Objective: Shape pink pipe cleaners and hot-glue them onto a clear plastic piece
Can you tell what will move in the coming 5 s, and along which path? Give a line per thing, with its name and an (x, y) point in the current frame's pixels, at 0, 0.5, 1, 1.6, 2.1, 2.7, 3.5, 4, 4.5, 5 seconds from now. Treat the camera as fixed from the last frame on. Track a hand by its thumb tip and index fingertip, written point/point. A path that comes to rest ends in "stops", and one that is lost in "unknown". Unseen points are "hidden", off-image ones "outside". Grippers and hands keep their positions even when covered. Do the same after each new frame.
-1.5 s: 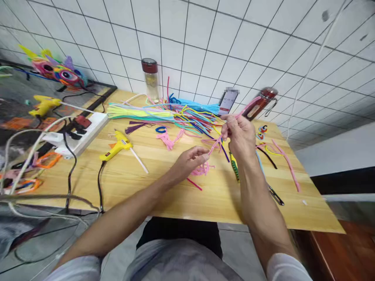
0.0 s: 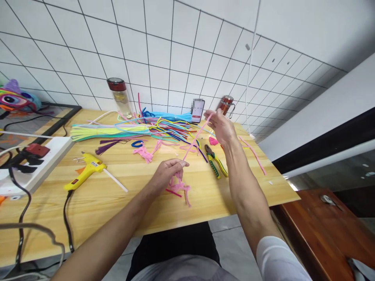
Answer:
long pink pipe cleaner: (196, 136) (197, 132) (187, 139) (189, 142) (209, 130) (208, 132) (191, 140) (228, 139) (220, 137) (214, 141)
tangled pink pipe cleaner: (178, 186) (186, 182) (180, 182) (177, 181) (182, 178) (186, 177) (191, 173) (183, 169) (175, 167) (181, 171)
left hand: (184, 163)/(183, 173) (192, 167)/(194, 171) (188, 165)/(191, 170) (187, 162)/(188, 167) (190, 168)/(189, 168) (191, 168)/(188, 171) (188, 167)/(185, 171) (192, 170)/(189, 161) (181, 165)/(182, 159) (181, 162)/(173, 171)
right hand: (217, 107)/(208, 113) (224, 116)/(209, 119) (231, 120)/(218, 122) (196, 144)/(188, 145) (193, 145)/(190, 149) (188, 152)/(187, 148) (204, 150)/(195, 152) (189, 160)/(190, 161) (199, 156)/(195, 154) (197, 159)/(196, 160)

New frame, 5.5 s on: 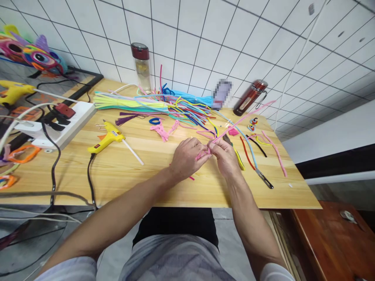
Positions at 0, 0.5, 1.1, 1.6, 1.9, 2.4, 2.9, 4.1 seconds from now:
long pink pipe cleaner: (234, 124) (238, 115) (232, 119) (233, 123) (232, 120) (218, 130) (204, 124) (232, 144)
tangled pink pipe cleaner: (202, 155) (192, 144) stops
left hand: (211, 154)/(206, 154) (211, 155)/(208, 159) (209, 154)/(210, 159) (212, 148)/(213, 159) (214, 162)/(214, 161) (216, 166)/(212, 171) (214, 142)/(204, 149) (238, 166)/(227, 171)
right hand: (209, 144)/(209, 148) (215, 142)/(216, 148) (214, 141)/(215, 146) (219, 138)/(218, 144) (217, 139)/(217, 147) (216, 140)/(213, 146) (206, 151)/(204, 156) (232, 151)/(232, 153)

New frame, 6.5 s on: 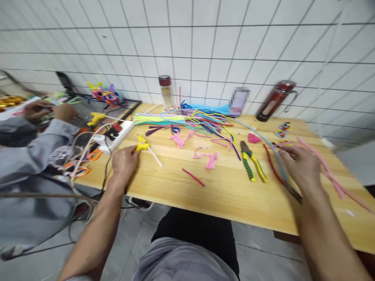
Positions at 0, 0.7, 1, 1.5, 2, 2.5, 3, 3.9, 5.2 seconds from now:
left hand: (136, 152)/(135, 149) (239, 164)/(239, 165) (227, 163)/(225, 168) (226, 163)/(224, 166) (213, 144)/(210, 146) (253, 258)/(246, 260) (259, 250)/(252, 246) (252, 245)/(250, 249) (253, 238)/(255, 244)
right hand: (279, 150)/(275, 149) (231, 177)/(221, 162) (226, 180)/(216, 170) (248, 161)/(250, 143) (251, 138)/(252, 129) (234, 142)/(232, 138) (224, 147)/(221, 146) (312, 155)/(309, 157) (304, 143)/(299, 143)

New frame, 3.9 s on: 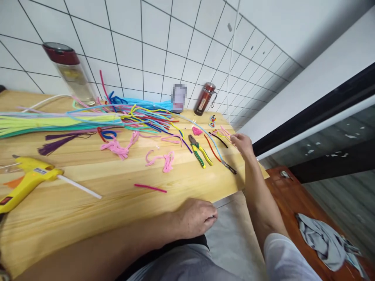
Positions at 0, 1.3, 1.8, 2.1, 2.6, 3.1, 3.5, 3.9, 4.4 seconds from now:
right hand: (231, 138)/(230, 139) (226, 130)/(223, 130) (226, 132)/(223, 132) (224, 131)/(222, 129) (234, 155)/(234, 152) (240, 152)/(237, 151) (223, 134)/(221, 131) (219, 134)/(218, 132) (219, 138)/(219, 138)

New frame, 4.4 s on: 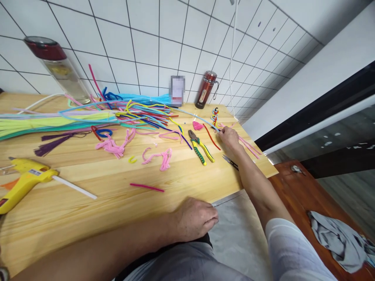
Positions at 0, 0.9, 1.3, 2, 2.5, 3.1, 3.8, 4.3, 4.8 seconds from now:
tangled pink pipe cleaner: (164, 158) (163, 156) (170, 146) (173, 152) (174, 153) (164, 154) (171, 152) (174, 160) (162, 142)
left hand: (216, 221)/(211, 224) (214, 192)/(213, 194) (172, 148)/(172, 143) (175, 148)/(173, 154) (174, 154)/(174, 151) (165, 145)/(163, 148) (166, 147)/(169, 154) (169, 148)/(170, 156) (161, 144)/(158, 141)
right hand: (222, 132)/(221, 132) (173, 152)/(169, 155) (176, 145)/(176, 145) (175, 148)/(174, 147) (175, 148)/(177, 147) (179, 153)/(177, 151) (179, 149)/(176, 149) (185, 142)/(185, 138) (189, 138)/(188, 137)

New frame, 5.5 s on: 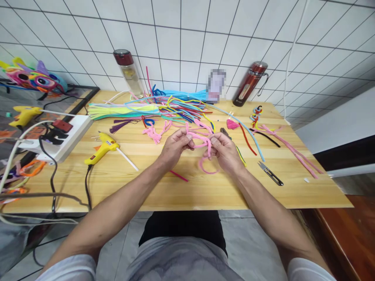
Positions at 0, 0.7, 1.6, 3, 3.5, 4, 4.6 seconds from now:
tangled pink pipe cleaner: (203, 142) (201, 148) (206, 136) (207, 142) (201, 133) (219, 130) (215, 132)
left hand: (194, 136)/(191, 136) (194, 142)/(188, 146) (178, 124)/(179, 128) (199, 142)/(198, 145) (196, 137)/(195, 143) (203, 146)/(204, 152) (204, 148)/(206, 154)
right hand: (211, 138)/(209, 140) (209, 142)/(208, 142) (246, 130)/(247, 137) (220, 140)/(216, 142) (203, 137)/(202, 138) (234, 107)/(225, 121) (216, 121)/(212, 136)

